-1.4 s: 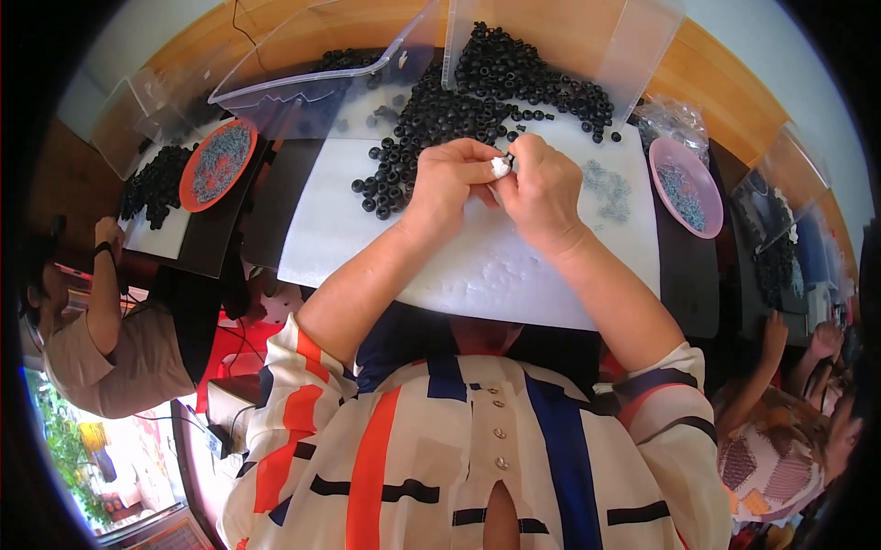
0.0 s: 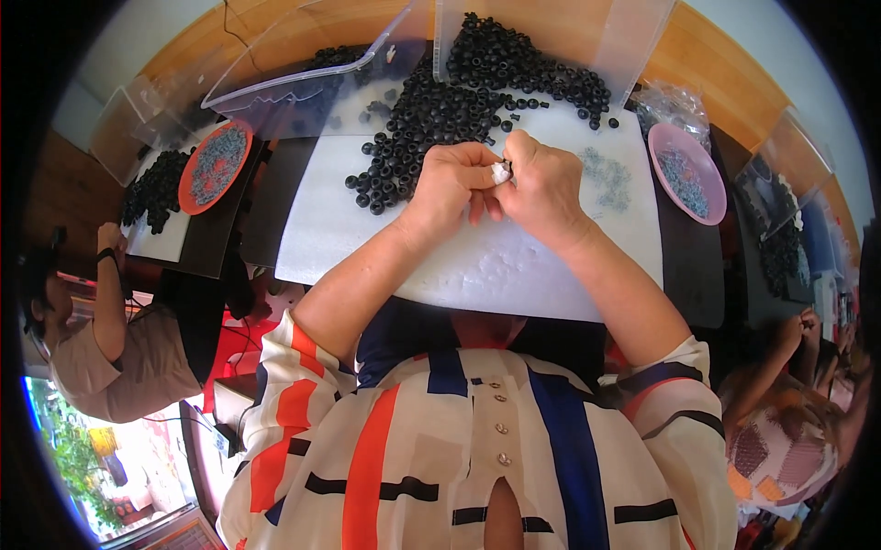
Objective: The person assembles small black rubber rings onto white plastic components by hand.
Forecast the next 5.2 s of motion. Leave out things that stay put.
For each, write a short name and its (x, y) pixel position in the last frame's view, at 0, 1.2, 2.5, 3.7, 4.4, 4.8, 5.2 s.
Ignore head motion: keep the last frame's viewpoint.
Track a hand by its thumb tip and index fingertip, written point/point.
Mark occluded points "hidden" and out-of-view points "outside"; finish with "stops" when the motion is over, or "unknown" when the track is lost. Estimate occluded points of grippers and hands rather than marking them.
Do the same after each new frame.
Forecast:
left hand: (505, 168)/(505, 176) (508, 165)/(519, 168) (707, 409)/(820, 224) outside (495, 126)/(501, 121) (492, 119)/(499, 115) (504, 169)/(506, 160)
right hand: (500, 171)/(515, 167) (502, 161)/(533, 156) (568, 96)/(584, 99) (574, 155)/(568, 156) (566, 154)/(560, 153) (570, 155)/(566, 155) (523, 146)/(525, 141)

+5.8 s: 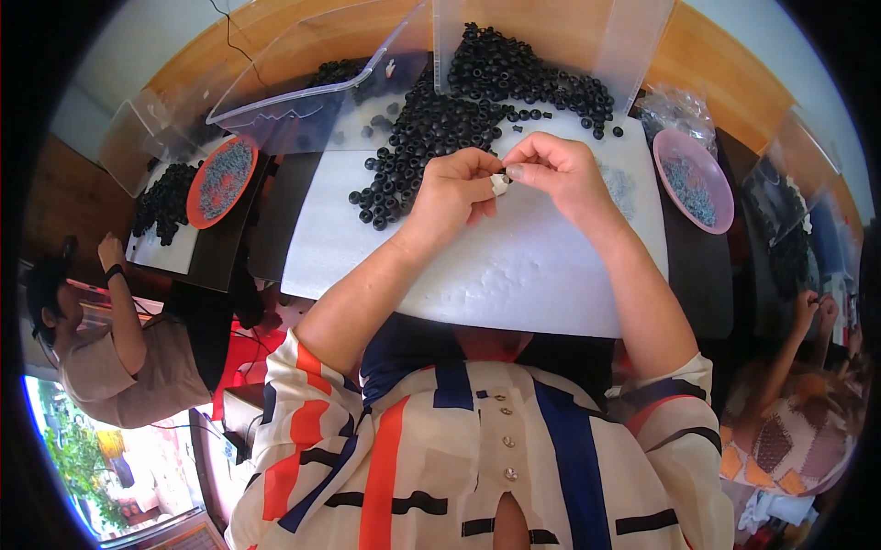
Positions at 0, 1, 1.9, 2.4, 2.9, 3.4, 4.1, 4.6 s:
small black rubber ring: (504, 175) (522, 201) (486, 153) (491, 160) (493, 161) (494, 164) stops
left hand: (501, 182)/(503, 176) (520, 210)/(521, 203) (483, 163)/(487, 153) (488, 169)/(491, 159) (490, 172)/(491, 163) stops
right hand: (513, 172)/(515, 167) (524, 155)/(522, 139) (522, 149)/(517, 144) (522, 162)/(520, 160) (509, 157)/(515, 153) (503, 151)/(498, 150) (497, 156)/(503, 159) (507, 159)/(510, 154)

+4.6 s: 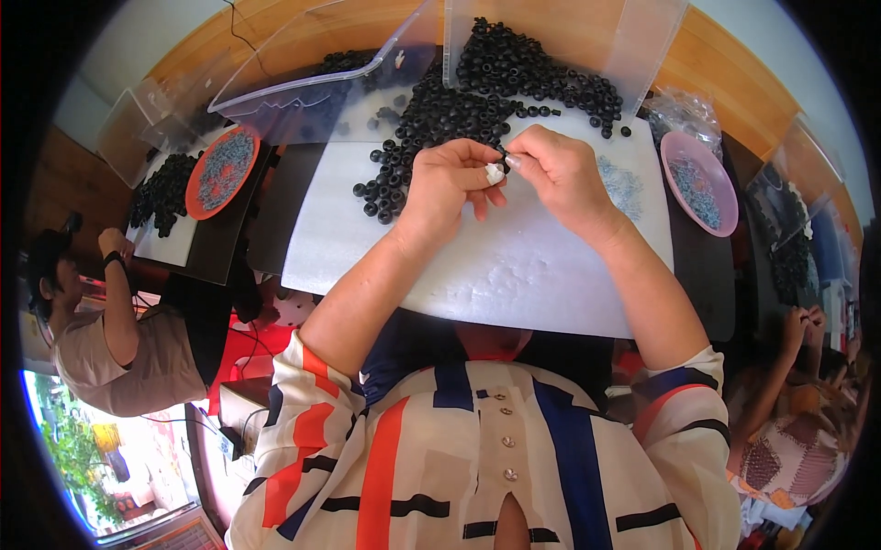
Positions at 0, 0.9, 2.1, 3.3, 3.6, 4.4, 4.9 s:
small black rubber ring: (502, 165) (505, 169) (501, 165) (506, 165) (513, 170) (411, 55) (354, 8)
left hand: (497, 170)/(499, 163) (499, 171)/(500, 166) (492, 167)/(495, 164) (498, 164)/(504, 170) (506, 173)/(513, 176) (406, 65)/(410, 64) (343, 9)/(355, 11)
right hand: (516, 155)/(519, 150) (517, 161)/(523, 161) (517, 167)/(515, 161) (497, 171)/(515, 166) (504, 174)/(525, 167) (544, 124)/(569, 108) (581, 106)/(593, 106)

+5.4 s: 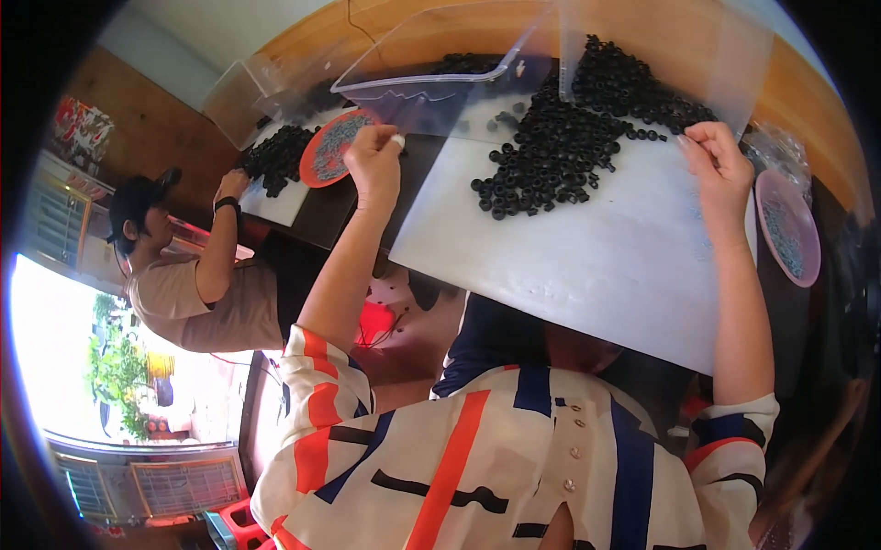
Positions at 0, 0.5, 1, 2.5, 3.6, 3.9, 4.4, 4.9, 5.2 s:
pile of black rubber rings: (549, 155) (549, 155) (549, 155) (581, 149) (599, 158) (615, 156) (607, 154) stops
left hand: (398, 138)/(394, 132) (394, 141)/(400, 136) (396, 140)/(400, 133) (615, 199)/(614, 147) (562, 220)/(557, 155) (619, 212)/(616, 149) (533, 215)/(517, 167) (499, 183)/(504, 167) (522, 166)/(534, 157)
right hand: (683, 138)/(692, 139) (679, 140)/(687, 139) (685, 148)/(691, 149) (641, 180)/(645, 175) (664, 171)/(667, 169) (660, 173)/(664, 171) stops

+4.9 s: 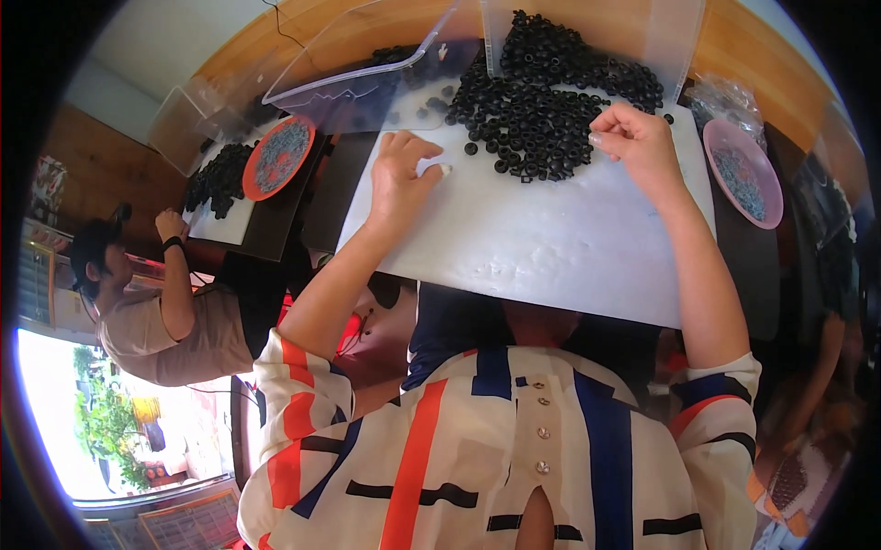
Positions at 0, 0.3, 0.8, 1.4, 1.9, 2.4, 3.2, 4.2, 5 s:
small black rubber ring: (471, 148) (465, 143) (549, 154) (570, 157) (556, 152) (539, 135) (512, 110) (528, 122) (558, 147)
left hand: (431, 169)/(433, 152) (452, 149)/(463, 137) (544, 164)/(551, 154) (566, 163)/(567, 161) (552, 154)/(555, 156) (501, 108)/(507, 106) (513, 116)/(513, 114) (523, 126)/(527, 122) (549, 147)/(556, 145)
right hand: (595, 138)/(600, 134) (596, 137)/(599, 135) (580, 142)/(579, 142) (576, 149)/(577, 148) (564, 162)/(563, 151) (547, 184)/(542, 178) (524, 211)/(532, 204) (561, 207)/(557, 206) (564, 136)/(564, 133)

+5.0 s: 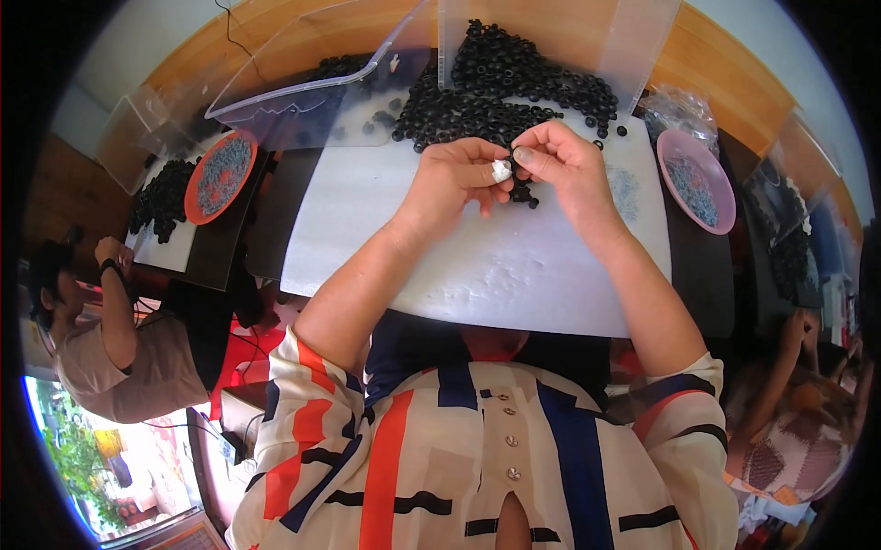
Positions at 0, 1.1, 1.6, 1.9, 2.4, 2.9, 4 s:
right hand: (519, 152)/(519, 149) (517, 157)/(527, 166) (528, 163)/(527, 160) (525, 165)/(525, 165) (522, 163)/(519, 161) (523, 168)/(534, 170) (526, 171)/(528, 166)

